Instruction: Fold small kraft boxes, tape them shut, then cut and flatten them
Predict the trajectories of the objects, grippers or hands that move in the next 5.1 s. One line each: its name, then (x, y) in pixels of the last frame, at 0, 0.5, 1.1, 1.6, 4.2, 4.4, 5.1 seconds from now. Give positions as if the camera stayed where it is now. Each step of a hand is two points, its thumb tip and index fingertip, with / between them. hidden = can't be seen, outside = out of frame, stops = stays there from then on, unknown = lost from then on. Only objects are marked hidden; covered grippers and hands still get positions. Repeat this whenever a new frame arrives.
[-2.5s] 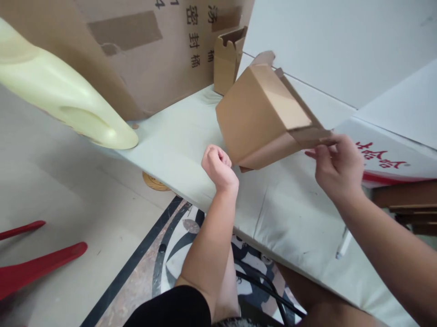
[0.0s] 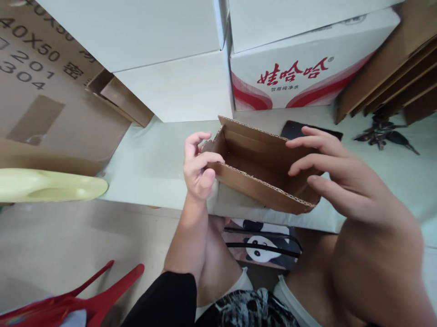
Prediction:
small kraft cardboard box: (259, 167) (262, 168) (262, 169) (259, 173) (269, 170) (269, 169) (270, 166)
left hand: (209, 172)/(223, 165) (202, 177)/(224, 172) (234, 170)/(230, 163) (230, 156)/(223, 145) (228, 153)/(228, 156) (222, 146)/(226, 151) (232, 156)/(234, 149)
right hand: (303, 179)/(290, 182) (288, 172)/(284, 164) (275, 171)/(300, 124) (287, 172)/(277, 171) (316, 141)/(308, 126) (314, 140)/(308, 128) (325, 150)/(318, 117)

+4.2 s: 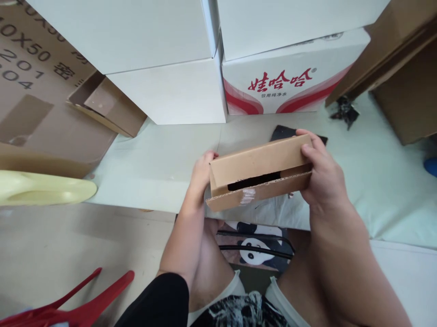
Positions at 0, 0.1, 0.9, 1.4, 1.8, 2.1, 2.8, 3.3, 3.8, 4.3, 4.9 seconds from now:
small kraft cardboard box: (259, 173) (259, 172) (258, 168) (249, 164) (252, 158) (262, 165) (269, 166) (265, 160) (267, 153) (274, 154) (271, 153)
white utility knife: hidden hidden hidden hidden hidden hidden hidden hidden hidden (294, 186) (390, 152)
left hand: (220, 155)/(220, 159) (215, 149)/(219, 154) (222, 159)/(225, 152) (205, 152)/(213, 147) (224, 168)/(227, 157) (232, 176)/(235, 165) (236, 178)/(240, 168) (236, 170)/(239, 161) (245, 164)/(255, 152) (244, 163)/(256, 148) (242, 163)/(250, 148)
right hand: (301, 146)/(294, 131) (299, 144)/(295, 133) (308, 154)/(302, 123) (277, 159)/(274, 153) (278, 158)/(274, 150) (263, 174)/(255, 169) (260, 154)/(263, 152) (258, 166)/(253, 150) (288, 148)/(278, 140) (296, 167)/(301, 161) (414, 139)/(417, 153)

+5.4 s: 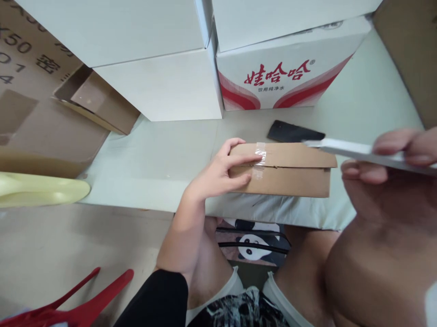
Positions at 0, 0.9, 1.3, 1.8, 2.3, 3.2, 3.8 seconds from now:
white utility knife: (372, 154) (314, 167) (313, 163) (310, 162) (307, 164) (312, 161) (323, 161)
right hand: (421, 160)/(394, 170) (279, 159)/(276, 161) (281, 156)/(278, 157) (281, 152)/(277, 157) (276, 158)/(271, 158) (284, 153)/(276, 158) (295, 152)/(289, 157)

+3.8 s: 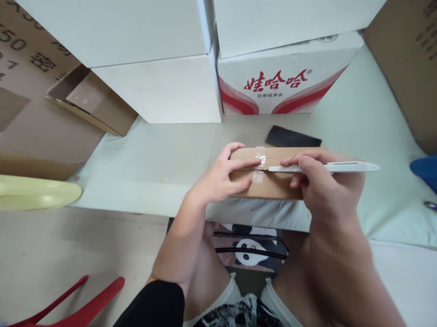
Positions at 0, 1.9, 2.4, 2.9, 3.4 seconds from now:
small kraft cardboard box: (277, 172) (237, 165) (243, 172) (245, 174) (248, 174)
left hand: (250, 179)/(260, 160) (180, 142)/(193, 145) (193, 154)/(196, 162) (203, 166)/(219, 177) (205, 160)/(206, 165)
right hand: (296, 158)/(289, 162) (327, 169)/(289, 159) (301, 173)/(269, 177) (303, 171)/(272, 176) (321, 165)/(293, 166)

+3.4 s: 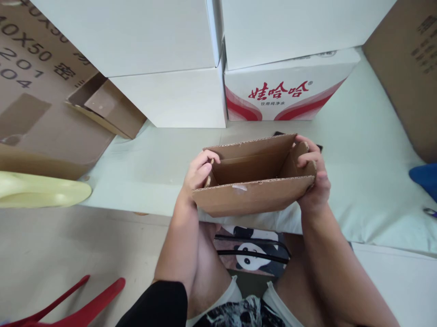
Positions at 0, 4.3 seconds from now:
small kraft cardboard box: (253, 177) (261, 135)
right hand: (321, 171)/(295, 171) (278, 167)/(276, 156)

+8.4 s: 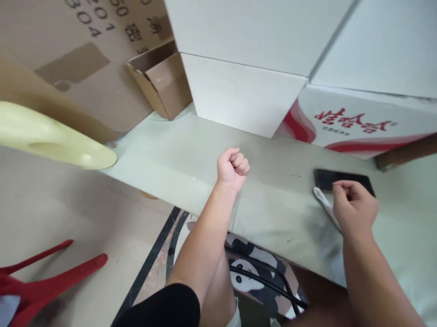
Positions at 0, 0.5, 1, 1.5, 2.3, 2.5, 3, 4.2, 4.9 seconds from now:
small kraft cardboard box: (163, 80) (163, 80) (141, 102) (154, 101) (264, 164) (307, 187) (282, 182) (283, 184) (280, 189)
left hand: (235, 148)/(225, 163) (179, 143)/(178, 161) (178, 150)/(178, 165) (161, 151)/(161, 170) (151, 135)/(162, 168) (219, 131)/(223, 146) (264, 146)/(262, 151) (281, 180)/(271, 164) (270, 162)/(264, 156)
right hand: (332, 185)/(329, 185) (206, 138)/(202, 137) (105, 122)/(101, 103) (139, 122)/(137, 120) (299, 181)/(300, 185) (351, 206)/(357, 217) (379, 198)/(355, 202) (335, 197)/(351, 188) (329, 219)/(326, 201)

